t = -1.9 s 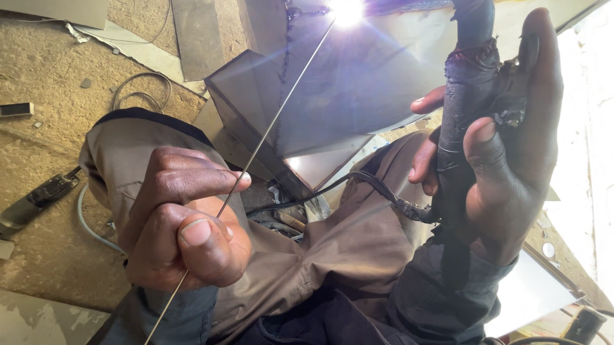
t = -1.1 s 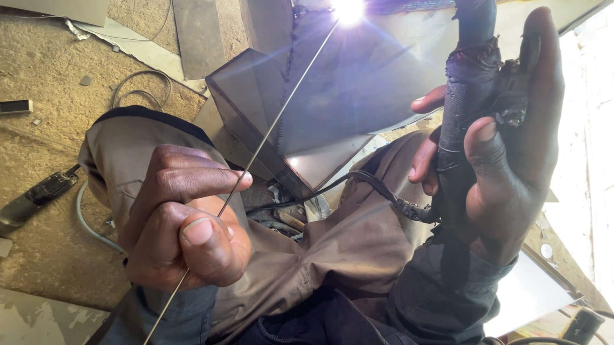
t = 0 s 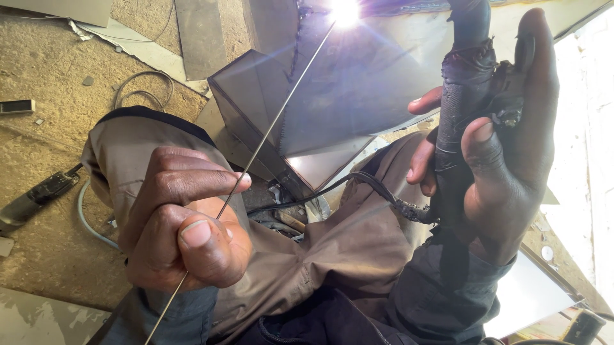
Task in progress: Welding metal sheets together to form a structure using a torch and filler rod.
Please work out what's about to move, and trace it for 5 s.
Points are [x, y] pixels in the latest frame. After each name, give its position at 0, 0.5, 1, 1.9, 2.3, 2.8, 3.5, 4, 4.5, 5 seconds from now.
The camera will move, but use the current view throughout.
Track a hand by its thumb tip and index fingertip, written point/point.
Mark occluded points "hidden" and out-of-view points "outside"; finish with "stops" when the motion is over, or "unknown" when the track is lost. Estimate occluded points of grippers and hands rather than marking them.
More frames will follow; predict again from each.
thin metal filler rod: [239, 179] [235, 179] [232, 181] [226, 182] [224, 183] [221, 184] [215, 186] [211, 188] [208, 189] [205, 190]
black taped welding torch: [463, 110] [460, 109] [457, 107] [452, 107] [451, 106] [447, 106] [444, 107] [441, 106] [438, 107] [436, 109]
left hand: [194, 229]/[211, 222] [189, 226]/[208, 220] [183, 229]/[207, 224] [177, 231]/[198, 224] [174, 233]/[196, 225] [169, 233]/[193, 230] [158, 237]/[188, 230] [155, 241]/[186, 234] [152, 242]/[186, 234] [147, 245]/[180, 239]
right hand: [480, 118]/[536, 22] [479, 120]/[534, 21] [473, 116]/[528, 20] [466, 116]/[523, 18] [464, 117]/[524, 19] [462, 118]/[519, 17] [458, 117]/[516, 15] [452, 119]/[515, 14] [444, 122]/[511, 13] [442, 123]/[507, 14]

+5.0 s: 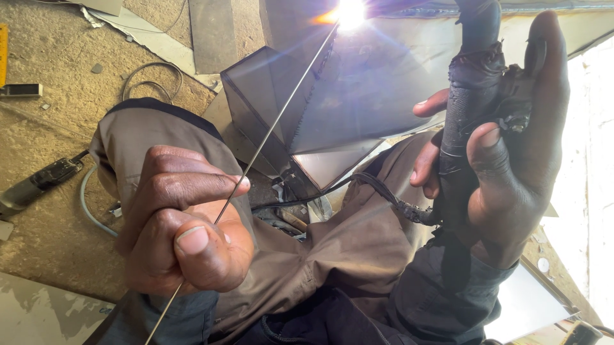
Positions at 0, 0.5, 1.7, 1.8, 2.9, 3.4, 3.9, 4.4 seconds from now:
thin metal filler rod: [241, 181] [239, 180] [226, 180] [223, 181] [220, 181] stops
black taped welding torch: [471, 113] [469, 111] [455, 111] [458, 110] [463, 112] [457, 113] [461, 114] [462, 110]
left hand: [190, 232]/[210, 229] [189, 230]/[211, 225] [190, 218]/[197, 220] [187, 216]/[206, 220] [192, 209]/[205, 212] stops
right hand: [486, 126]/[546, 25] [486, 126]/[549, 25] [464, 115]/[536, 26] [466, 116]/[531, 30] [463, 121]/[551, 29] [453, 126]/[547, 28] [461, 124]/[548, 37] [462, 121]/[546, 41]

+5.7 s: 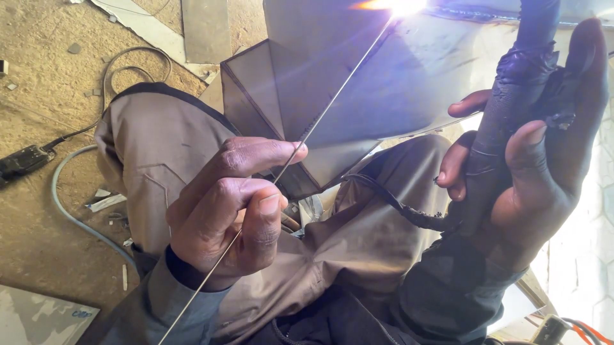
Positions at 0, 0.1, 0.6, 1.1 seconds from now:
thin metal filler rod: [279, 175] [280, 177] [279, 174] [267, 179]
left hand: [262, 195]/[269, 202] [264, 197]/[271, 203] [262, 199]/[266, 202] [251, 194]/[257, 204]
right hand: [536, 113]/[591, 38] [538, 110]/[590, 41] [532, 123]/[581, 55] [535, 126]/[603, 48]

